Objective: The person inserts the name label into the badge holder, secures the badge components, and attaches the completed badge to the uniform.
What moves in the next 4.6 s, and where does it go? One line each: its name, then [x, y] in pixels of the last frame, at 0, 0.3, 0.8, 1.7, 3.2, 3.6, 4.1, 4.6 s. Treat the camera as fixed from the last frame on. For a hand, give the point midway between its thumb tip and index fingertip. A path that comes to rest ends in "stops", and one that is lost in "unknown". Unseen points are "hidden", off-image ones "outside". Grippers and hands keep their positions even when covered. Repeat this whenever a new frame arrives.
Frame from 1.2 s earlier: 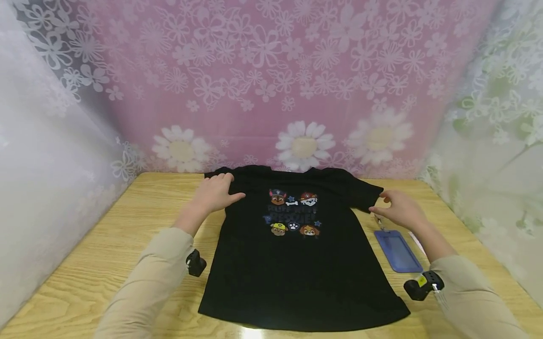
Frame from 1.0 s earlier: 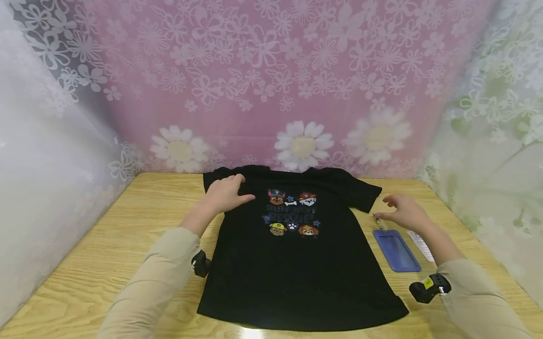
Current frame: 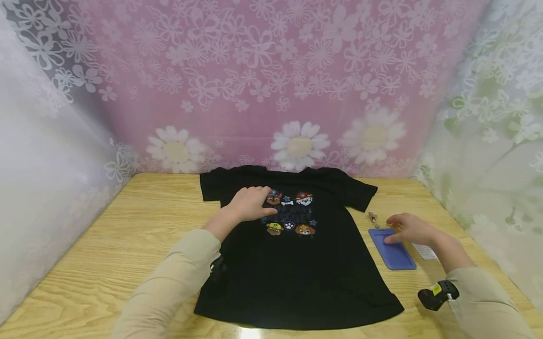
blue badge holder: [392, 249] [392, 249] [392, 249] [394, 249] [400, 238] [399, 232] [387, 228] [375, 226]
left hand: [279, 202] [283, 205] [292, 207] [302, 213] [335, 215] [347, 207] [361, 206] [362, 207]
right hand: [389, 232] [390, 236] [392, 239] [395, 239] [402, 216] [403, 209] [391, 206] [378, 205]

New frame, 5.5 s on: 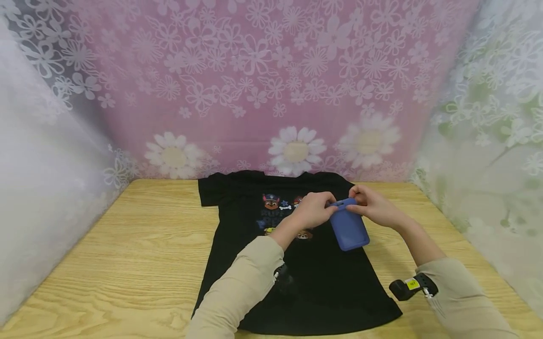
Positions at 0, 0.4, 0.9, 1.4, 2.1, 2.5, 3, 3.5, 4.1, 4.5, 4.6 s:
blue badge holder: [349, 224] [335, 222] [318, 219] [301, 217] [287, 221] [283, 222] [281, 220] stops
left hand: [342, 206] [330, 202] [316, 202] [301, 199] [290, 202] [285, 203] [283, 201] [283, 200] [283, 195] stops
right hand: [353, 204] [341, 200] [325, 201] [308, 199] [295, 204] [291, 207] [288, 205] [288, 201] [289, 197] stops

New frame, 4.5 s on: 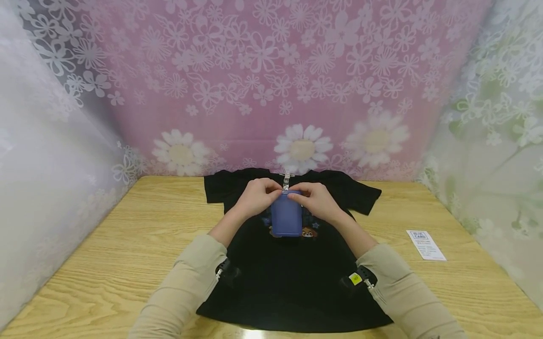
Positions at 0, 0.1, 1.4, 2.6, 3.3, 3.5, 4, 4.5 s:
left hand: [288, 192] [288, 191] [289, 188] [296, 182] [296, 186] stops

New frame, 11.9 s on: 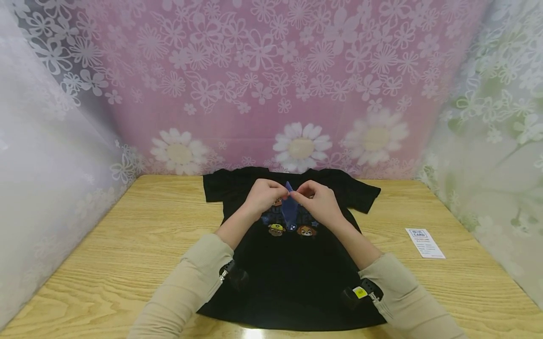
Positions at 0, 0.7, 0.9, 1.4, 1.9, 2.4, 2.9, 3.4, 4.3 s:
right hand: [300, 194] [300, 199] [299, 199] [302, 197] [305, 196] [306, 196] [309, 195] [310, 195] [318, 196]

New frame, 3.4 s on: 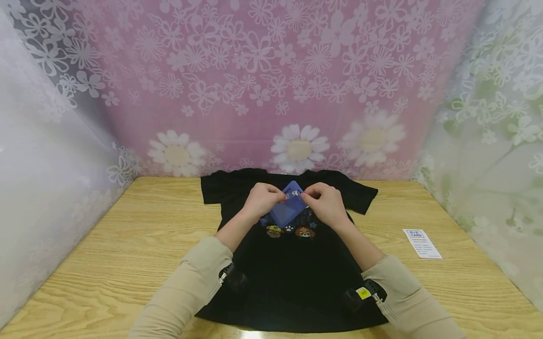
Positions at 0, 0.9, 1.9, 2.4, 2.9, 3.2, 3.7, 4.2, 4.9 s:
blue badge holder: [288, 204] [295, 208] [307, 220] [310, 225] [310, 226] [310, 226] [308, 226] [307, 224] [303, 222]
metal badge clip: [292, 195] [293, 200] [293, 233] [292, 250] [291, 254] [284, 258] stops
left hand: [291, 198] [292, 203] [294, 235] [294, 249] [292, 254] [290, 256] [293, 251] [291, 234] [290, 231]
right hand: [308, 196] [316, 197] [328, 211] [332, 215] [332, 215] [331, 215] [330, 215] stops

